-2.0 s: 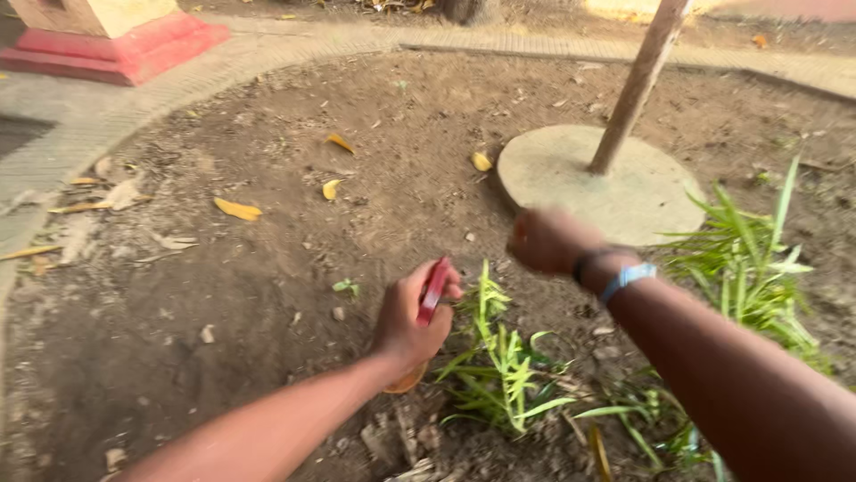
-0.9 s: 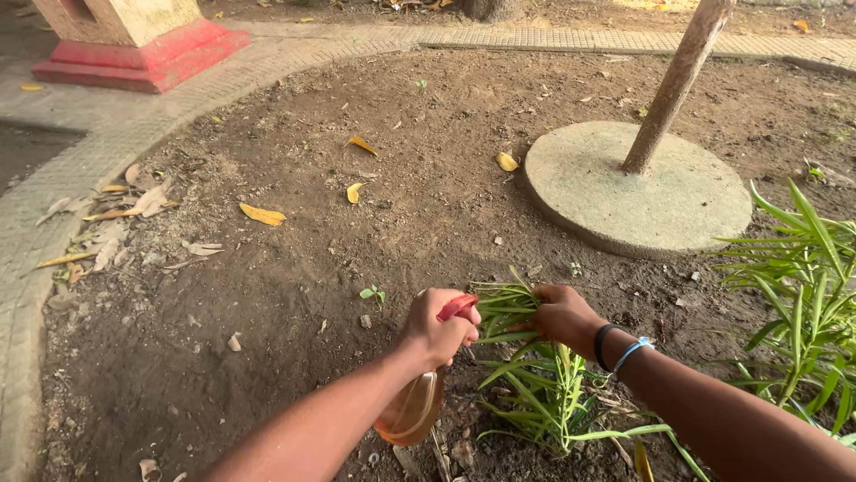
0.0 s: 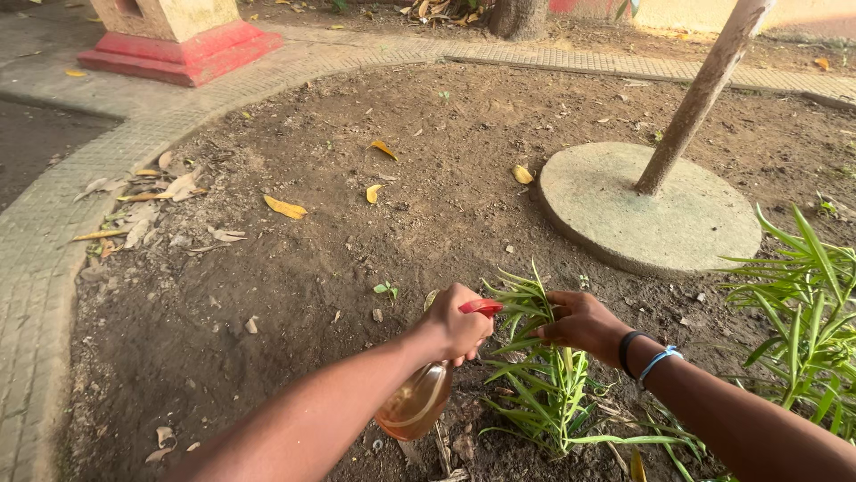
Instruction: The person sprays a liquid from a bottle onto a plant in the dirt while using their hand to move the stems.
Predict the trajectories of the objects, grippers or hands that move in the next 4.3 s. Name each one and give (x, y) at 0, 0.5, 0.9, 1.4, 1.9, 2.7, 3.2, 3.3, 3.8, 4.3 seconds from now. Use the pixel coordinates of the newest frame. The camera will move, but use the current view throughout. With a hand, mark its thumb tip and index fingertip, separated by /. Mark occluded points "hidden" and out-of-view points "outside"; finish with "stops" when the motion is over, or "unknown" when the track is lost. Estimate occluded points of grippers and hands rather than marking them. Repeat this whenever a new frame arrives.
orange spray bottle with red nozzle: (425, 382) (432, 385) (439, 374) (479, 344) (596, 322) (668, 428) (664, 437) (668, 442) (664, 447) (654, 457)
left hand: (479, 328)/(482, 334) (493, 327)/(493, 335) (490, 324)/(496, 324) (509, 286)/(501, 281) (657, 277)/(583, 233) (491, 405)/(553, 357) (494, 369)/(514, 323) (493, 361)/(509, 325) (511, 372)/(530, 372) (500, 381)/(522, 379)
right hand: (541, 330)/(531, 311) (537, 327)/(528, 309) (530, 331)/(526, 305) (507, 333)/(517, 286) (582, 290)/(582, 252) (609, 359)/(592, 340) (592, 374)/(584, 371) (590, 375)/(571, 375) (577, 376)/(544, 365) (566, 405)/(529, 396)

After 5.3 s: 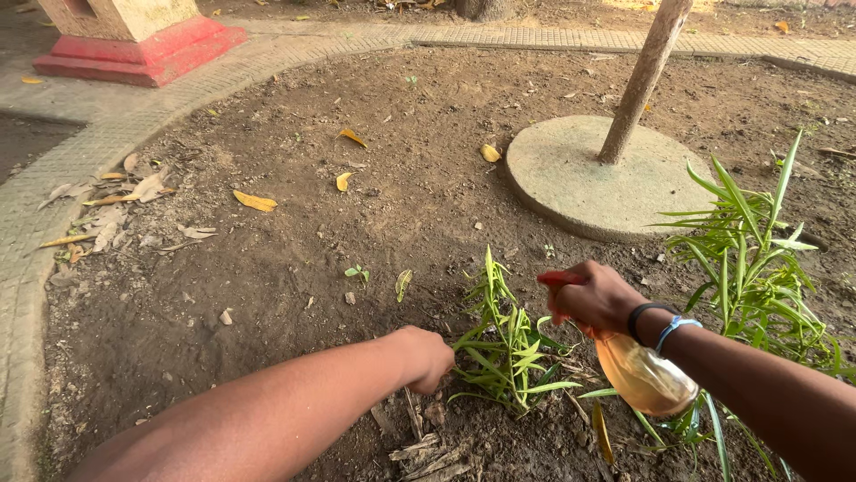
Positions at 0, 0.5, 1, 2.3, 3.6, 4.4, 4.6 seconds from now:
orange spray bottle with red nozzle: (629, 357) (641, 378) (626, 384) (638, 382) (630, 392) (630, 394) (622, 375)
left hand: (421, 380)/(432, 377) (428, 388)/(431, 377) (437, 371)/(462, 340) (435, 376)/(453, 361) (433, 381)/(442, 371) (431, 378)/(442, 372) (433, 380)/(450, 363)
right hand: (559, 296)/(547, 302) (566, 326)/(535, 322) (555, 333)/(530, 329) (571, 346)/(566, 358) (544, 349)/(529, 354) (550, 343)/(524, 344) (553, 313)/(528, 298)

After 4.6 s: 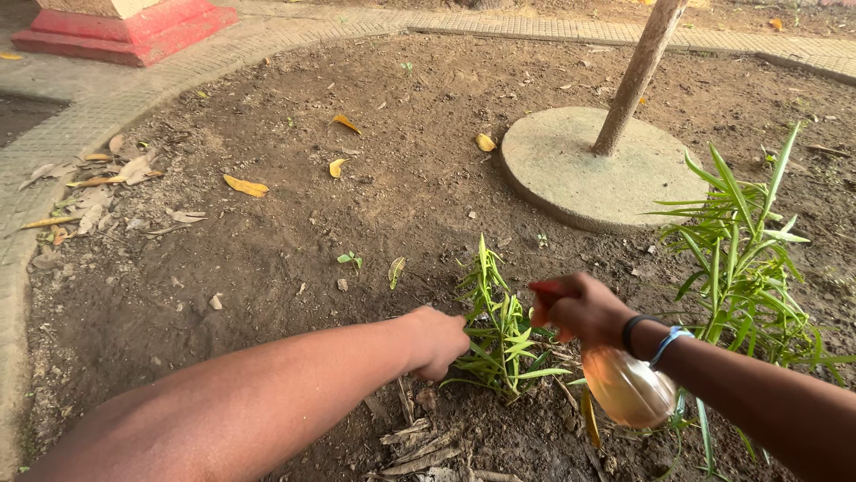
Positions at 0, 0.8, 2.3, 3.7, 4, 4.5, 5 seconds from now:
orange spray bottle with red nozzle: (615, 367) (590, 348) (613, 396) (621, 404) (609, 394) (615, 406) (636, 405)
left hand: (427, 370)/(443, 353) (442, 347)/(465, 312) (456, 347)/(487, 296) (441, 345)/(477, 303) stops
right hand: (548, 305)/(523, 289) (563, 291)/(550, 279) (542, 326)/(525, 319) (550, 345)/(532, 340) (548, 337)/(540, 348) (553, 337)/(538, 344) (564, 339)/(555, 349)

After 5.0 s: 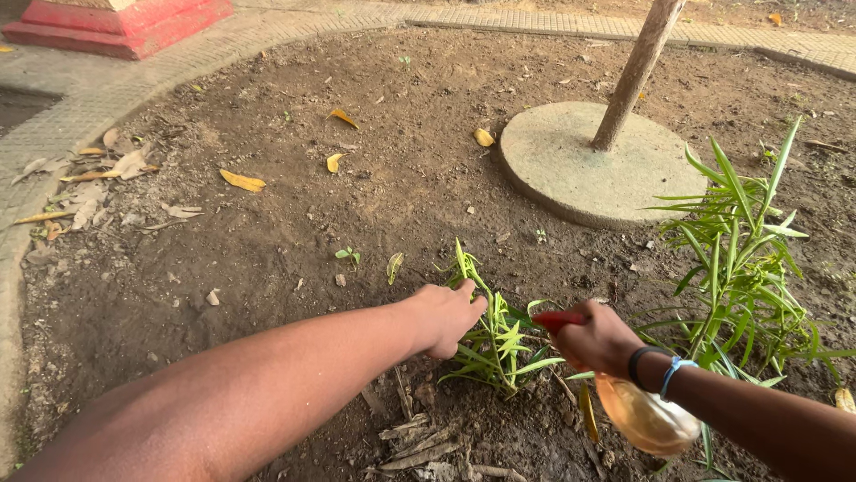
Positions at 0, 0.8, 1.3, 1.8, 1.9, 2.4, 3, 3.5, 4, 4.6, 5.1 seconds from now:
orange spray bottle with red nozzle: (633, 399) (584, 400) (603, 367) (585, 351) (586, 351) (599, 357) (616, 373) (631, 376) (634, 375) (618, 377) (614, 389)
left hand: (439, 343)/(472, 302) (451, 351)/(467, 346) (420, 357)/(444, 341) (423, 364)/(440, 346) (424, 363)/(443, 345) (416, 361)/(435, 346) (422, 361)/(440, 343) (424, 361)/(437, 346) (425, 361)/(440, 344) (423, 363)/(442, 344) (437, 367)/(466, 350)
right hand: (561, 334)/(552, 344) (530, 356)/(510, 336) (552, 306)/(535, 294) (554, 295)/(536, 264) (549, 297)/(531, 262) (555, 302)/(539, 280) (555, 327)/(526, 306) (558, 329)/(539, 335) (542, 333)/(533, 337) (541, 335)/(539, 345) (540, 338)/(515, 326)

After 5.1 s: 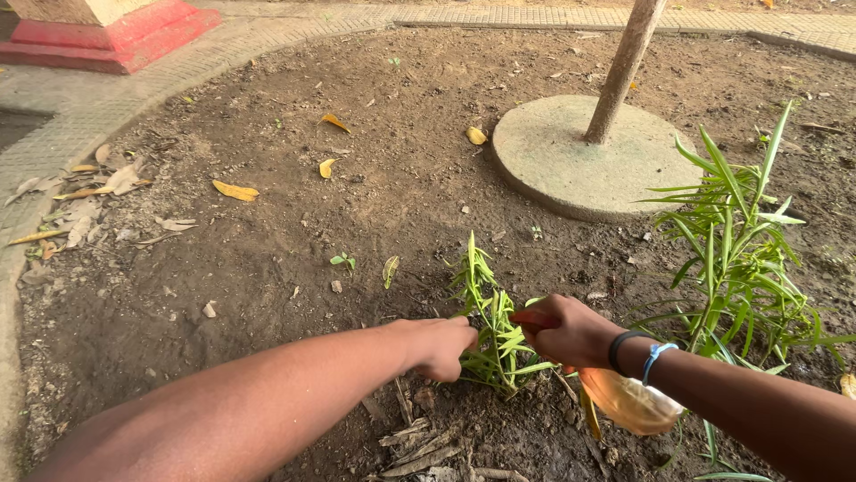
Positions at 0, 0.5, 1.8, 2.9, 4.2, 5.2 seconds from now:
orange spray bottle with red nozzle: (614, 384) (607, 403) (452, 266) (396, 416) (407, 411) (383, 409)
left hand: (436, 369)/(465, 351) (469, 353)/(485, 354) (498, 229)/(489, 207) (463, 372)/(460, 384) (473, 368)/(475, 378) (448, 371)/(447, 380)
right hand: (538, 335)/(513, 325) (516, 355)/(495, 360) (465, 171)/(465, 205) (521, 325)/(530, 342) (621, 288)/(628, 294) (614, 292)/(632, 301)

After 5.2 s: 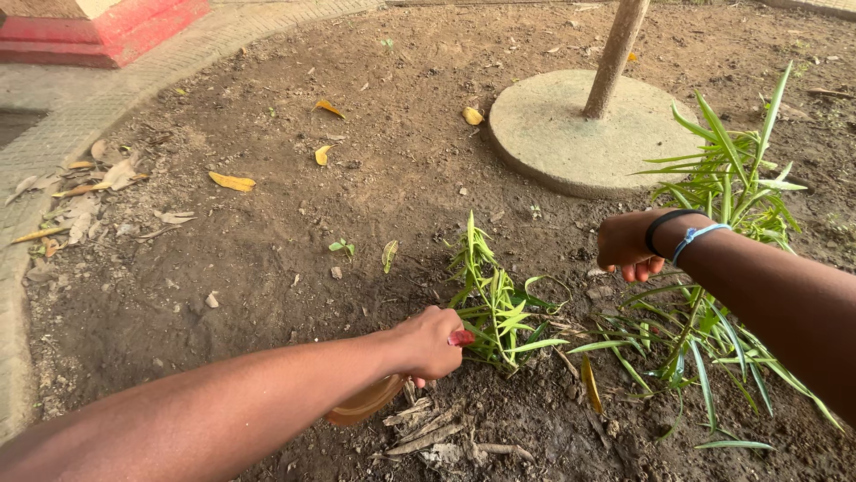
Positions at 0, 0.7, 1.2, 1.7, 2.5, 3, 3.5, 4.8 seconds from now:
orange spray bottle with red nozzle: (381, 386) (386, 384) (384, 397) (388, 401) (397, 411) (398, 407) (391, 399) (508, 296)
left hand: (445, 347)/(444, 356) (454, 335)/(448, 349) (451, 356)/(451, 367) (451, 367)/(459, 374) (459, 367)/(456, 379) (459, 362)/(456, 376) (463, 351)/(450, 361) (507, 219)/(487, 223)
right hand: (611, 265)/(630, 274) (607, 267)/(626, 276) (608, 267)/(625, 273) (605, 268)/(623, 277) (604, 269)/(617, 276) (604, 272)/(616, 278) (603, 274)/(611, 277) (471, 261)/(474, 218)

